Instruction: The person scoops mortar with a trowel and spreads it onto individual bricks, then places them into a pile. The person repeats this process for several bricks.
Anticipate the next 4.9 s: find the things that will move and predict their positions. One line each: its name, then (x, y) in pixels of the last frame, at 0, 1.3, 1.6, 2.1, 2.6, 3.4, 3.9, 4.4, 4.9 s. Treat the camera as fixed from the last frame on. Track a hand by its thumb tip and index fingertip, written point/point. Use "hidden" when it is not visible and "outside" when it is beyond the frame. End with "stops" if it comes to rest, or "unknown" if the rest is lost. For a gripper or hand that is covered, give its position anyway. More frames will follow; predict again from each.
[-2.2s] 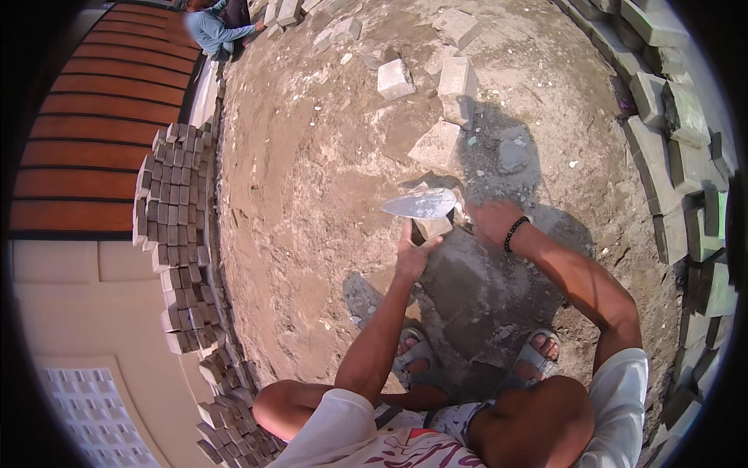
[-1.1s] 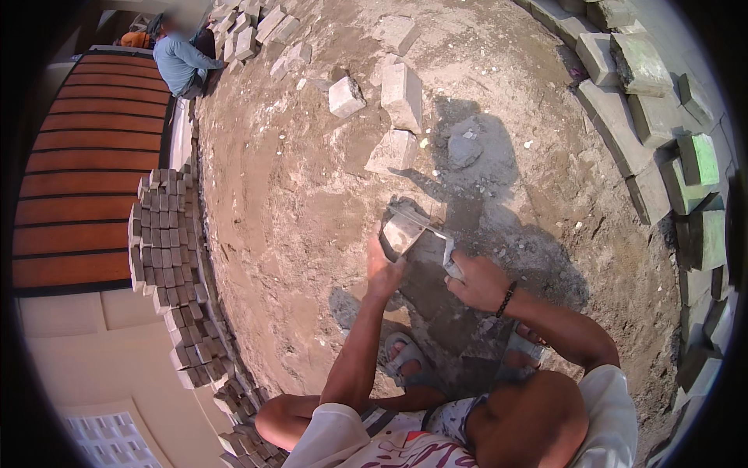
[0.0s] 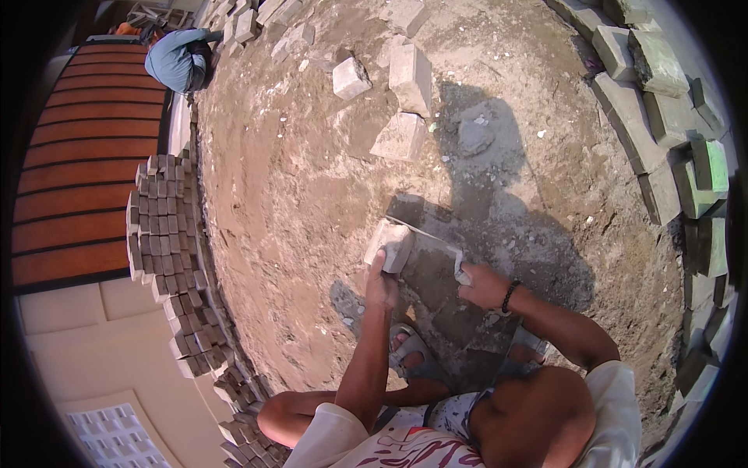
metal trowel: (432, 239) (434, 249) (436, 247) (448, 243) (455, 241) (477, 217) (466, 277) (474, 248) (450, 244)
grey paving brick: (389, 245) (427, 243) stops
left hand: (380, 252)/(380, 242) (426, 246)/(414, 239) (426, 248)/(410, 242) (429, 249)/(411, 246) (430, 247)/(412, 245) (427, 245)/(411, 243) (398, 228)/(407, 226) stops
right hand: (460, 292)/(462, 277) (482, 284)/(485, 268) (484, 285)/(486, 267) (499, 282)/(501, 265) (509, 276)/(513, 260) (522, 254)/(521, 243) (495, 322)/(502, 305) (484, 302)/(491, 287) (469, 303)/(473, 286)

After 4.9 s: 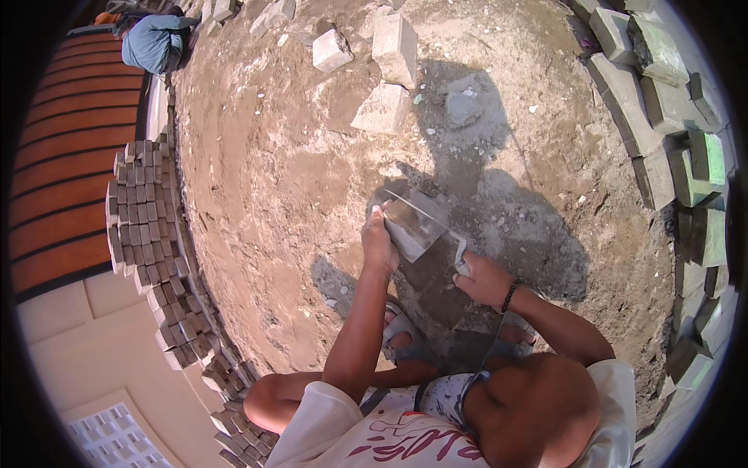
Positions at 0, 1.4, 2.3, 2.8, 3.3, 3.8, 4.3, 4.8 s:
metal trowel: (435, 221) (524, 175) (480, 224) (553, 226) (574, 222) (579, 214) (562, 222) (447, 182)
grey paving brick: (414, 223) (404, 230) (419, 204) (600, 74) (656, 28) (661, 33) stops
grey paving brick: (382, 109) (382, 109) (382, 109) (382, 109) (382, 109) (378, 118) (381, 110) (370, 162)
left hand: (375, 208)/(392, 201) (369, 242)/(393, 212) (369, 215)/(402, 180) (584, 47)/(581, 49) (649, 32)/(609, 2) (387, 148)/(338, 126) (380, 144)/(346, 97) (376, 187)/(335, 146)
right hand: (456, 282)/(460, 265) (524, 248)/(528, 233) (475, 297)/(479, 289) (523, 287)/(522, 285) (544, 276)/(544, 274) (551, 270)/(554, 264) (542, 285)/(547, 277) (454, 251)/(465, 237)

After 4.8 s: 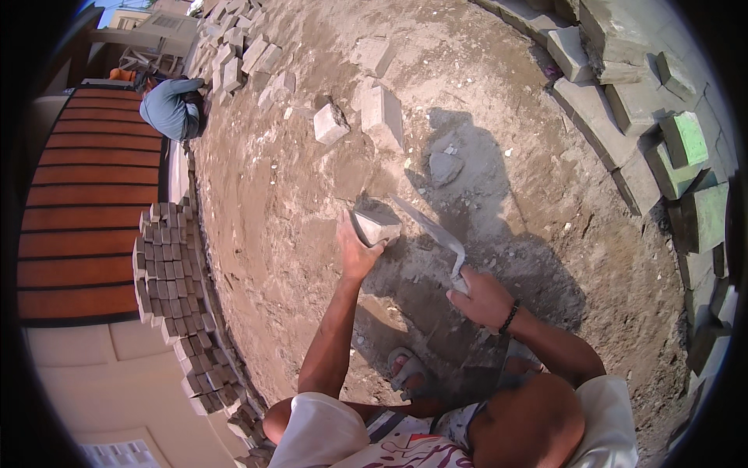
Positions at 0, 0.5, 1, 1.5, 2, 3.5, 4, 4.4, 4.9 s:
metal trowel: (439, 234) (422, 217) (404, 243) (395, 239) (387, 245) (378, 231) (399, 236) (394, 246) (441, 224)
grey paving brick: (375, 222) (374, 233) (383, 254) (381, 263) (383, 260) (379, 261) (384, 258) (385, 258) (394, 267)
left hand: (383, 244)/(343, 210) (374, 252)/(357, 219) (391, 270)/(363, 258) (391, 279)/(370, 271) (392, 276)/(366, 265) (388, 277)/(361, 266) (392, 273)/(366, 264) (395, 272)/(367, 263) (402, 276)/(384, 260)
right hand: (451, 295)/(462, 280) (436, 265)/(446, 258) (425, 288)/(432, 278) (426, 278)/(431, 265) (423, 282)/(428, 270) (403, 273)/(410, 262) (414, 271)/(427, 268) (420, 284)/(428, 270) (449, 273)/(459, 274)

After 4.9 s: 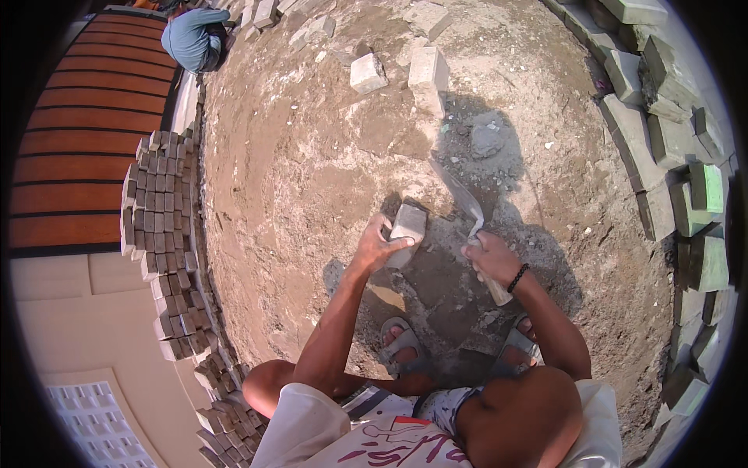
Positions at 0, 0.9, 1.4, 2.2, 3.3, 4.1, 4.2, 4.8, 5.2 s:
metal trowel: (464, 199) (471, 247) (440, 251) (448, 248) (469, 277) (492, 252) (493, 247) (515, 233) (536, 242)
grey paving brick: (406, 233) (389, 218) (416, 229) (416, 232) (424, 234) (427, 270) (421, 269) (449, 253) (425, 252)
left hand: (412, 244)/(394, 223) (347, 208)/(386, 191) (373, 215)/(412, 201) (383, 221)/(415, 213) (407, 223)/(420, 218) (413, 243)/(434, 236) (402, 244)/(428, 234) (415, 229)/(454, 224) (425, 236)/(459, 229)
right hand: (463, 250)/(470, 254) (478, 303)/(483, 289) (470, 304)/(477, 286) (470, 305)/(476, 290) (512, 310)/(519, 296) (538, 301)/(541, 284) (535, 298)/(540, 283) (528, 295)/(537, 281) (532, 295)/(542, 284)

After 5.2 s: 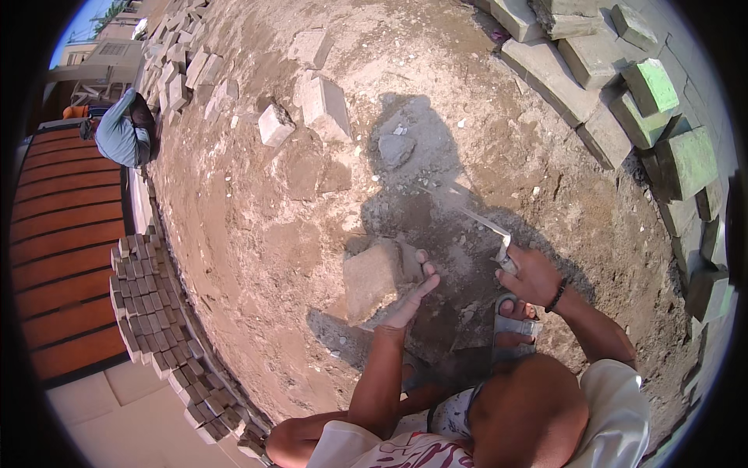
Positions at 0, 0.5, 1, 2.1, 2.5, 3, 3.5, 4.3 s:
metal trowel: (485, 222) (482, 243) (507, 231) (513, 187) (478, 228) (481, 197) (454, 202) (481, 211)
grey paving brick: (375, 278) (428, 243) (664, 98) (674, 90) stops
small broken brick chunk: (396, 150) (396, 150) (396, 150) (396, 150) (398, 150) (390, 136) (396, 149) (404, 146)
left hand: (371, 264)/(400, 244) (442, 244)/(426, 204) (668, 134)/(663, 78) (336, 194)/(335, 153) (381, 184)/(398, 142) (383, 171)/(401, 136) (389, 171)/(405, 136) (404, 150)/(419, 150)
right hand: (500, 275)/(508, 259) (502, 295)/(506, 280) (512, 289)/(517, 277) (523, 262)/(529, 250) (485, 288)/(497, 281) (478, 273)/(496, 264) (457, 268)/(478, 260) (475, 280)/(499, 277)

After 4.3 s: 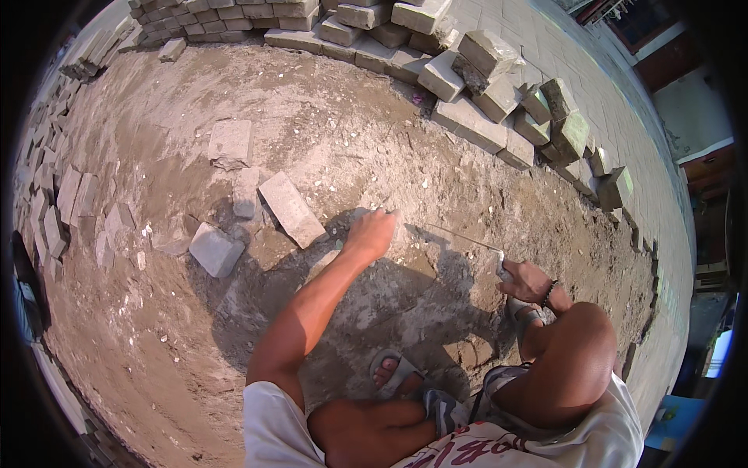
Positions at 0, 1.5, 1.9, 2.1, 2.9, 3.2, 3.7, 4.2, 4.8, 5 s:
metal trowel: (470, 241) (417, 218) (384, 198) (370, 207) (394, 236) (376, 192) (407, 244) (406, 234) (384, 213) (391, 221)
small broken brick chunk: (383, 219) (301, 293) stops
left hand: (379, 224)/(389, 219) (311, 311)/(287, 283) stops
right hand: (500, 287)/(510, 275) (464, 242)/(470, 229) (421, 234)/(425, 223) (406, 242)/(411, 230) (444, 258)/(445, 245) (416, 230)/(419, 220) (447, 266)/(446, 249) (439, 268)/(442, 254) (425, 246)/(428, 234) (434, 257)/(437, 246)

